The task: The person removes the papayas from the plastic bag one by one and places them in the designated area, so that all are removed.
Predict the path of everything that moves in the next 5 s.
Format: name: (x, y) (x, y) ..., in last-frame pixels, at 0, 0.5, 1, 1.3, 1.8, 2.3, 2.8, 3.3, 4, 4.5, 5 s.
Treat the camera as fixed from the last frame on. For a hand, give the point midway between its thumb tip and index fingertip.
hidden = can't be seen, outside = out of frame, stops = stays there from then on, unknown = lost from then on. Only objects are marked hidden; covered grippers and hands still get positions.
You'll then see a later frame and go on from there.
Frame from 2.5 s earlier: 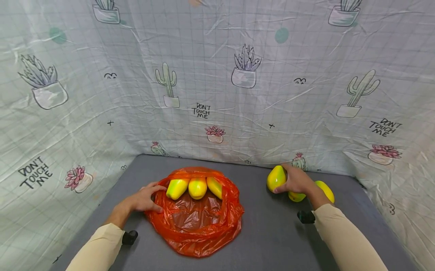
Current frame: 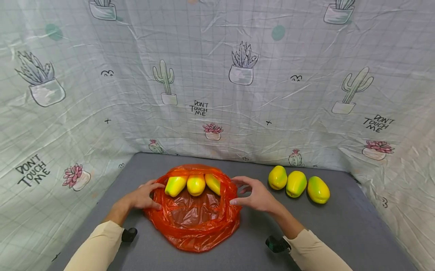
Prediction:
yellow-green papaya: (196, 185) (196, 185) (196, 185) (196, 185) (197, 183) (197, 182) (197, 181) (196, 182) (194, 183) (200, 183) (218, 184)
right hand: (230, 191) (211, 196) (201, 193) (199, 188) (197, 182) (194, 183) (194, 181) (194, 182) (191, 181) (199, 181) (217, 182)

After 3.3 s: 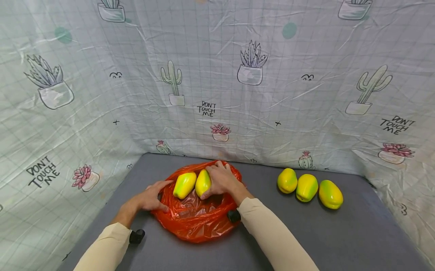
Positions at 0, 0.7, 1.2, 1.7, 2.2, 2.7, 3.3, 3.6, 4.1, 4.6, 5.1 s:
yellow-green papaya: (203, 184) (201, 185) (207, 185) (225, 187) (241, 189) (257, 192) (275, 194) (280, 195) (288, 197) (298, 199) (308, 204)
right hand: (201, 184) (198, 183) (206, 183) (224, 185) (240, 188) (256, 190) (274, 193) (280, 193) (289, 195) (299, 197) (309, 202)

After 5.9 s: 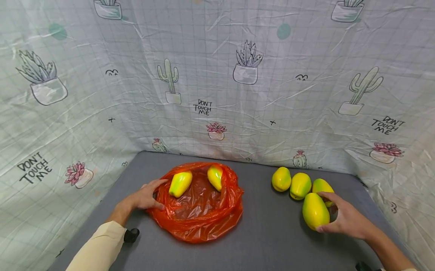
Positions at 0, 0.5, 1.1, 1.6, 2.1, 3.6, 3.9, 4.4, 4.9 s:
yellow-green papaya: (315, 212) (318, 218) (320, 221) stops
right hand: (317, 210) (319, 216) (320, 219) (322, 219) (323, 217) (270, 194) (264, 192) (256, 189) (244, 187)

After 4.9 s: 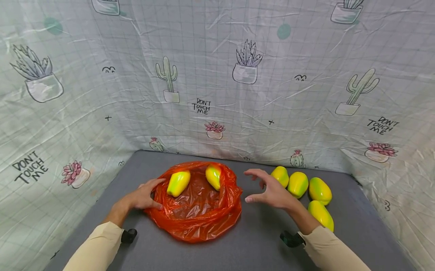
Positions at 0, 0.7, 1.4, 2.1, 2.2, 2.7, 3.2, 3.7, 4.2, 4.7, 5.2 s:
yellow-green papaya: (179, 183) (179, 183) (179, 183) (179, 183) (179, 183) (179, 183) (177, 183) (176, 184) (177, 186) (183, 184) (195, 183)
right hand: (243, 186) (227, 186) (206, 188) (192, 183) (189, 182) (182, 182) (177, 182) (176, 184) (176, 186) (182, 183) (194, 184)

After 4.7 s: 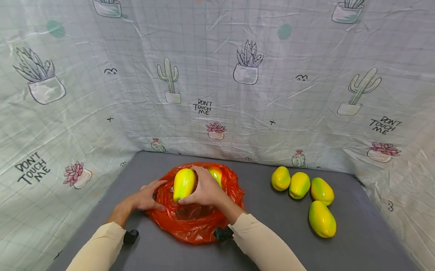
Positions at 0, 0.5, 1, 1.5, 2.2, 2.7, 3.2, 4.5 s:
yellow-green papaya: (184, 184) (196, 183) (210, 184) (222, 188) (239, 189) (253, 189) (264, 190) (285, 194)
right hand: (183, 184) (195, 185) (209, 185) (223, 188) (240, 190) (253, 191) (264, 191) (287, 195)

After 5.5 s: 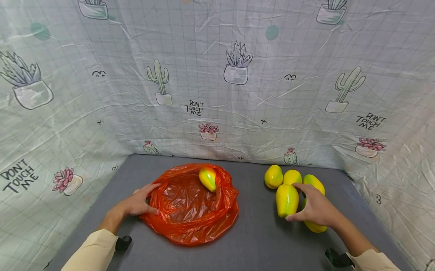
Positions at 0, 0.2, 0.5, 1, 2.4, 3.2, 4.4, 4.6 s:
yellow-green papaya: (287, 200) (288, 201) (288, 203) (288, 204) (289, 206) (291, 210) stops
right hand: (289, 201) (289, 202) (289, 204) (288, 205) (289, 208) (288, 202) (248, 191) (244, 191)

